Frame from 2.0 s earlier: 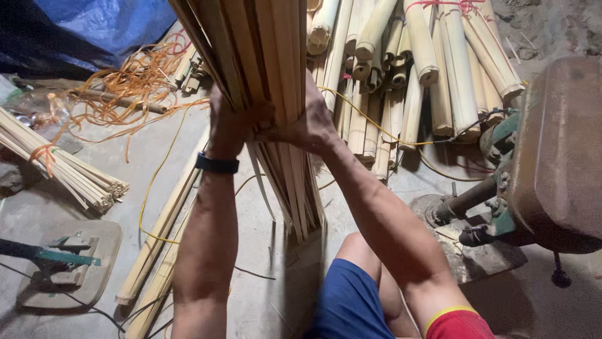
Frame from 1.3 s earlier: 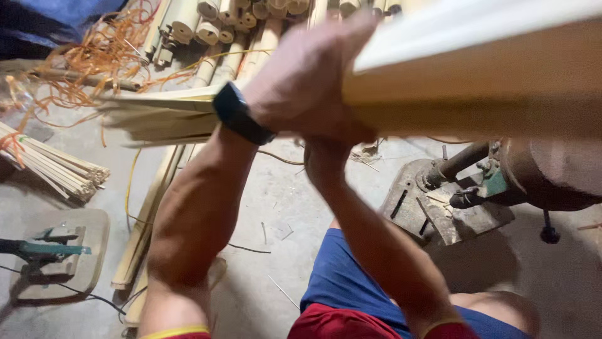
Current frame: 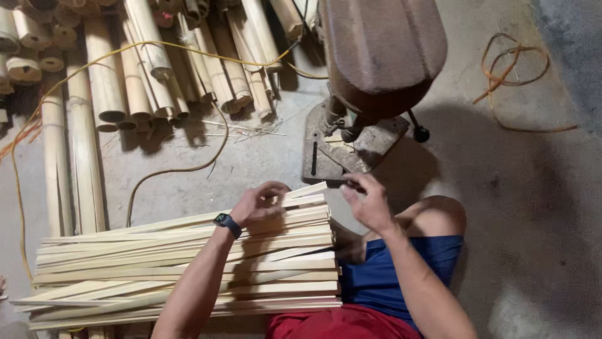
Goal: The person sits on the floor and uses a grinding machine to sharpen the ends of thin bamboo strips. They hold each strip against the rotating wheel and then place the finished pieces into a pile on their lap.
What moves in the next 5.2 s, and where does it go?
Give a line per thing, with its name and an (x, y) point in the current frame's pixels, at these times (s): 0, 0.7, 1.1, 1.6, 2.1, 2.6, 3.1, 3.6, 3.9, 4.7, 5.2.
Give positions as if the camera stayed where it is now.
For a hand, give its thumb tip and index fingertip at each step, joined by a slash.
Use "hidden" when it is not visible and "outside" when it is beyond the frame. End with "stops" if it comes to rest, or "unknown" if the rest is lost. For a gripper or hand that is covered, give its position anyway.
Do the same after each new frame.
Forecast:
machine lever with black knob: (420, 134) (425, 136) (425, 134) (441, 51) (436, 42) (441, 49) (445, 95) (446, 106) (447, 114) (450, 72) (452, 52)
thin bamboo strip: hidden (177, 207) (192, 182) (184, 167) (190, 163) (196, 159) (189, 160) (193, 162) (193, 162) (191, 165) (167, 189)
left hand: (282, 210)/(282, 193) (270, 190)/(277, 181) (302, 163)/(299, 159) (307, 158)/(302, 152) (304, 155)/(301, 150) (301, 153)/(302, 148) (300, 154)/(304, 149) (303, 154)/(302, 150) (299, 154)/(303, 149) (304, 154)/(301, 150) (284, 202)/(288, 197)
right hand: (344, 187)/(346, 176) (409, 140)/(409, 129) (411, 140)/(413, 123) (427, 49)/(413, 47) (424, 39)/(407, 37) (428, 51)/(411, 47) (433, 105)/(419, 95) (434, 117)/(418, 109) (430, 128)/(417, 114) (435, 76)/(418, 70) (432, 50)/(410, 47)

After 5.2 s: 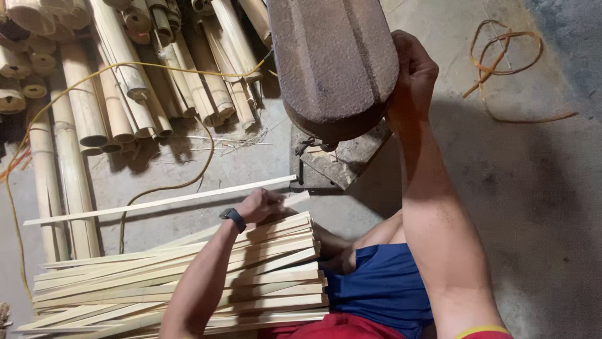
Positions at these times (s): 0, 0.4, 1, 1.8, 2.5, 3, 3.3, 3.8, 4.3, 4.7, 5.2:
machine lever with black knob: (400, 45) (398, 49) (398, 53) (403, 76) (401, 113) (400, 115) (398, 55) (401, 56) (398, 58) (396, 63) (395, 64)
thin bamboo strip: (183, 239) (183, 213) (188, 199) (189, 193) (188, 193) (188, 194) (180, 194) (161, 186) stops
thin bamboo strip: hidden hidden hidden hidden hidden hidden hidden (173, 244) (169, 250) (161, 195) (166, 186)
left hand: (282, 207)/(286, 201) (303, 191)/(316, 175) (300, 165)/(303, 157) (305, 163)/(304, 156) (304, 162)/(303, 155) (304, 161)/(304, 155) (291, 161)/(290, 155) (274, 211)/(276, 209) (265, 219)/(275, 213) (294, 170)/(294, 163) (297, 161)/(296, 155)
right hand: (400, 42)/(379, 42) (398, 46)/(379, 45) (396, 49)/(376, 48) (403, 74)/(385, 70) (406, 119)/(388, 107) (404, 119)/(388, 108) (395, 45)/(377, 56) (397, 54)/(377, 58) (395, 58)/(379, 60) (394, 60)/(377, 60) (391, 63)/(377, 58)

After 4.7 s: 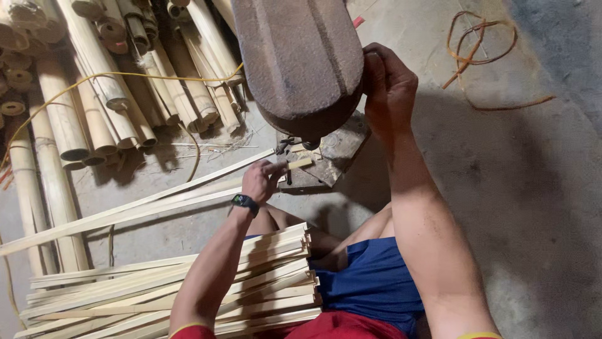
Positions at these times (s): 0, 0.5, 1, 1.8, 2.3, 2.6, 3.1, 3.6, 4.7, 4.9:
machine lever with black knob: (373, 58) (372, 60) (375, 83) (379, 113) (378, 110) (371, 53) (372, 52) (371, 58) (371, 61) (371, 63)
thin bamboo strip: (150, 207) (155, 197) (154, 199) (152, 200) (154, 200) (149, 203) (141, 194) stops
thin bamboo strip: hidden hidden hidden hidden hidden hidden (171, 266) (163, 249) (155, 203) (160, 202)
left hand: (284, 171)/(283, 165) (287, 162)/(286, 156) (289, 162)/(287, 158) (290, 163)/(288, 158) (290, 162)/(288, 158) (281, 164)/(280, 160) (268, 233)/(272, 228) (259, 214)/(259, 200) (284, 165)/(284, 160) (286, 164)/(286, 159)
right hand: (370, 55)/(355, 56) (367, 58)/(354, 54) (376, 82)/(365, 76) (379, 119)/(368, 105) (376, 113)/(369, 101) (366, 46)/(353, 48) (368, 50)/(354, 51) (367, 54)/(354, 56) (367, 59)/(355, 59) (367, 62)/(356, 61)

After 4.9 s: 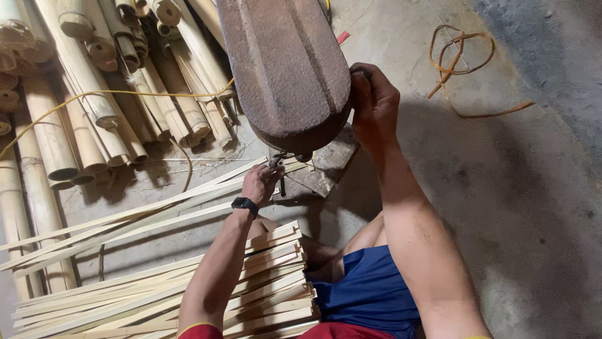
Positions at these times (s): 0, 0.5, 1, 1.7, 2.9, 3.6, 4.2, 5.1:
machine lever with black knob: (360, 76) (364, 90) (369, 114) (371, 130) (361, 58) (357, 63) (360, 66) (370, 118)
thin bamboo strip: hidden hidden hidden hidden (163, 257) (153, 230) (161, 212) (161, 213)
left hand: (281, 173)/(281, 169) (280, 174)/(280, 171) (280, 173)/(281, 168) (284, 172)/(280, 172) (264, 222)/(266, 215) (280, 179)/(283, 173) (284, 172)/(284, 166) (286, 172)/(283, 168)
right hand: (356, 75)/(346, 74) (365, 91)/(351, 85) (370, 118)/(358, 107) (371, 137)/(361, 122) (358, 53)/(341, 59) (354, 57)/(339, 63) (357, 61)/(342, 67) (370, 122)/(358, 111)

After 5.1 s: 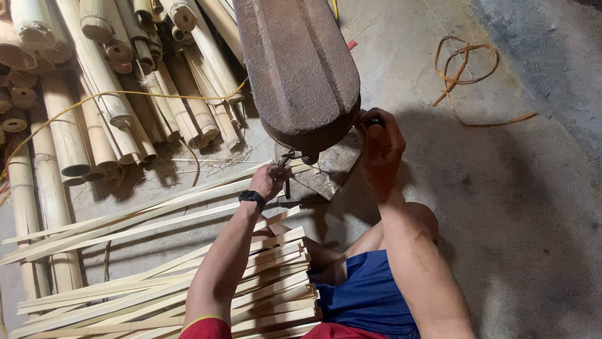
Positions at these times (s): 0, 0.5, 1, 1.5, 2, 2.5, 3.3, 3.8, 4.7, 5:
machine lever with black knob: (374, 121) (376, 134) (371, 89) (365, 73) (365, 76) (367, 75) (371, 87) (374, 117) (371, 98) (364, 70)
thin bamboo strip: (167, 209) (168, 210) (168, 214) (142, 193) stops
thin bamboo strip: hidden hidden hidden (171, 264) (182, 243) (160, 221) (161, 208) (161, 207) (163, 208) (149, 215)
left hand: (290, 174)/(287, 170) (290, 175)/(287, 171) (289, 175)/(290, 171) (271, 197)/(263, 189) (275, 197)/(277, 196) (283, 188)/(286, 180) (287, 174)/(290, 170) (286, 174)/(291, 171) (285, 175)/(288, 171) (267, 179)/(272, 172)
right hand: (375, 126)/(363, 115) (376, 137)/(364, 123) (369, 83)/(360, 84) (362, 64)/(348, 73) (363, 67)/(349, 74) (363, 70)/(350, 75) (370, 84)/(357, 87) (375, 122)/(366, 111) (373, 95)/(361, 95) (364, 65)/(348, 76)

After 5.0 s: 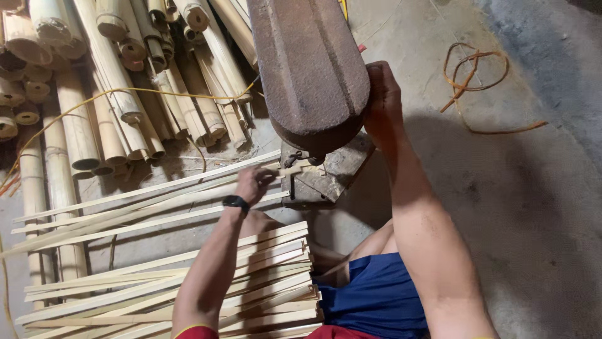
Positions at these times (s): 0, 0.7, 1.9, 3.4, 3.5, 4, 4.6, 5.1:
machine lever with black knob: (375, 73) (374, 75) (382, 110) (377, 75) (374, 76) stops
thin bamboo strip: hidden hidden hidden hidden hidden hidden (183, 228) (167, 215)
left hand: (272, 178)/(278, 172) (282, 191)/(283, 183) (295, 176)/(291, 170) (270, 179)/(266, 169) (271, 196)/(262, 184) (273, 215)/(271, 219) (281, 197)/(291, 184) (290, 178)/(286, 172)
right hand: (376, 68)/(358, 78) (376, 70)/(358, 76) (385, 110)/(372, 109) (378, 71)/(358, 81) (375, 72)/(357, 81) (375, 76)/(359, 82) stops

